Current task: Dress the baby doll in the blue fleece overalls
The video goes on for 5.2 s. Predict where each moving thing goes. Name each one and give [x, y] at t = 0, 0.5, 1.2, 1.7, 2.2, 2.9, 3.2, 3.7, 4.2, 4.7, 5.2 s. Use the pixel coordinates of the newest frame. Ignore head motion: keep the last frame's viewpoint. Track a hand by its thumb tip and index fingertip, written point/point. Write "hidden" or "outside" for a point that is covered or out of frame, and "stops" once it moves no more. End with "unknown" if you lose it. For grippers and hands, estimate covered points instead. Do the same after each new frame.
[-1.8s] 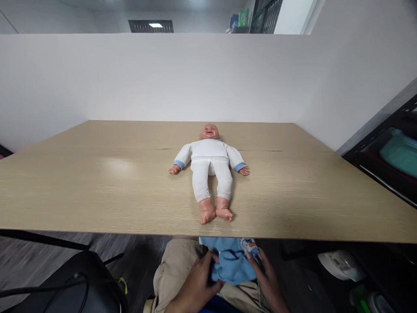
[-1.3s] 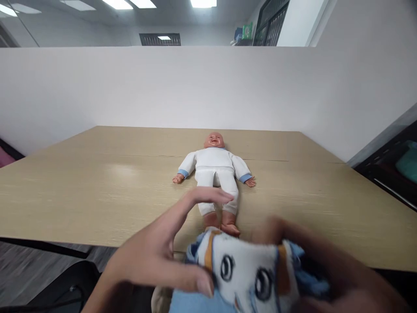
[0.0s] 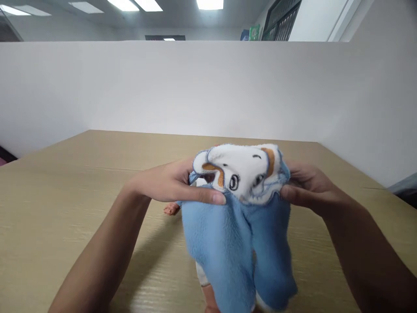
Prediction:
blue fleece overalls: [236, 222] [227, 234] [241, 231] [240, 236] [255, 224] [231, 264] [227, 246] [227, 269] [228, 255] [225, 250] [234, 256]
left hand: [221, 206]/[222, 191] [243, 195]/[237, 186] [216, 195]/[221, 187] [201, 250]/[211, 229] [220, 256]/[249, 201] [211, 263]/[213, 258] [204, 238]/[203, 233] [205, 282]/[204, 269] [199, 261]/[197, 243] [197, 261]/[196, 225] [237, 252]/[225, 230]
right hand: [281, 194]/[253, 176] [242, 255]/[221, 214] [292, 305]/[230, 246] [272, 287]/[222, 245] [281, 243]/[230, 206] [229, 265]/[222, 260] [226, 239]/[225, 239] [225, 276]/[218, 260] [229, 267]/[215, 238] [234, 244]/[229, 230] [248, 223]/[233, 208]

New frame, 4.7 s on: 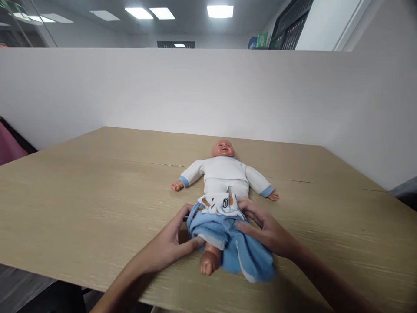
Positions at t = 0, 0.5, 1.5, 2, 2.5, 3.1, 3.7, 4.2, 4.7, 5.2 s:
blue fleece overalls: [228, 235] [238, 240] [248, 235] [245, 229] [243, 230] [246, 243] [248, 254] [249, 261] [242, 239] [239, 235]
left hand: [205, 235]/[204, 209] [241, 227]/[230, 212] [241, 240]/[247, 240] [230, 246]/[247, 237] [242, 222]/[252, 222] [253, 250]/[259, 240] [256, 249]/[257, 236] [242, 260]/[248, 226] [241, 243]/[246, 219] [233, 246]/[232, 227]
right hand: [238, 225]/[233, 214] [251, 208]/[237, 197] [266, 224]/[246, 225] unknown

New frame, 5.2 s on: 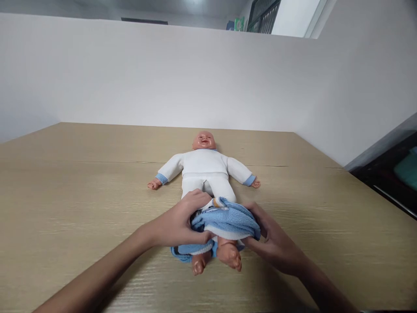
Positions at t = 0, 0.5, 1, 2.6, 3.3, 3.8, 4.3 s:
blue fleece overalls: [220, 226] [209, 220] [204, 223] [201, 207] stops
baby doll: [205, 174] [205, 175] [205, 181] [203, 183] [202, 185] [202, 183] [201, 187]
left hand: [214, 238]/[212, 220] [185, 217]/[186, 211] [186, 206]/[185, 208] [181, 179]/[177, 186] [179, 184]/[178, 188] [179, 174]/[186, 170] [177, 172]/[179, 176]
right hand: [240, 236]/[235, 213] [233, 196]/[232, 196] [228, 197]/[227, 196] [222, 177]/[221, 180] [222, 187]/[220, 182] [225, 174]/[220, 170] [228, 174]/[225, 176]

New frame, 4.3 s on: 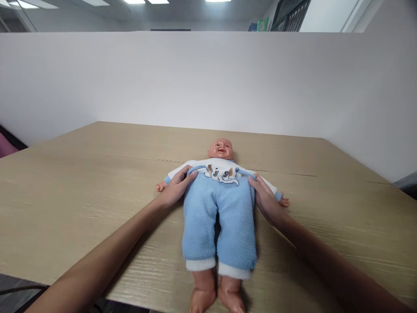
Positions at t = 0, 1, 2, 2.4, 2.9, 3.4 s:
left hand: [197, 173]/[198, 176] [197, 170]/[200, 167] [196, 172]/[195, 175] [192, 170]/[192, 169] [193, 176]/[193, 176] [188, 180]/[189, 175]
right hand: [249, 179]/[245, 181] [246, 178]/[241, 175] [249, 180]/[250, 184] [211, 153]/[212, 153] [187, 169]/[183, 167] [206, 156]/[193, 153]

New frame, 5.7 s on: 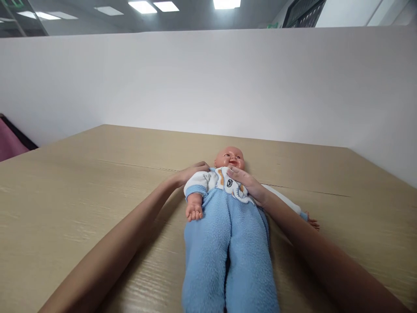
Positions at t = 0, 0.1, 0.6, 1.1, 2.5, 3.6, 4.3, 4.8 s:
blue fleece overalls: [229, 233] [229, 233] [227, 231] [229, 231] [231, 245] [225, 241] [224, 234] [225, 234]
left hand: [211, 171]/[208, 174] [210, 170]/[205, 174] [206, 176]/[205, 175] [203, 180]/[207, 176] [262, 200]/[265, 188] [252, 181]/[243, 182] [238, 171]/[239, 169] [243, 177]/[243, 175]
right hand: [226, 171]/[225, 176] [225, 170]/[224, 175] [225, 169]/[225, 174] [224, 177]/[226, 180] [282, 197]/[289, 182] [260, 185]/[258, 191] unknown

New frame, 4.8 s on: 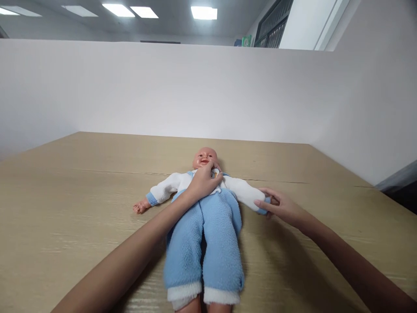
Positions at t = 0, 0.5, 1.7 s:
left hand: [221, 174]/[221, 173] [203, 174]/[202, 170] [183, 182]/[183, 181]
right hand: [254, 202]/[252, 193] [264, 199]/[269, 187] [252, 200]/[254, 183]

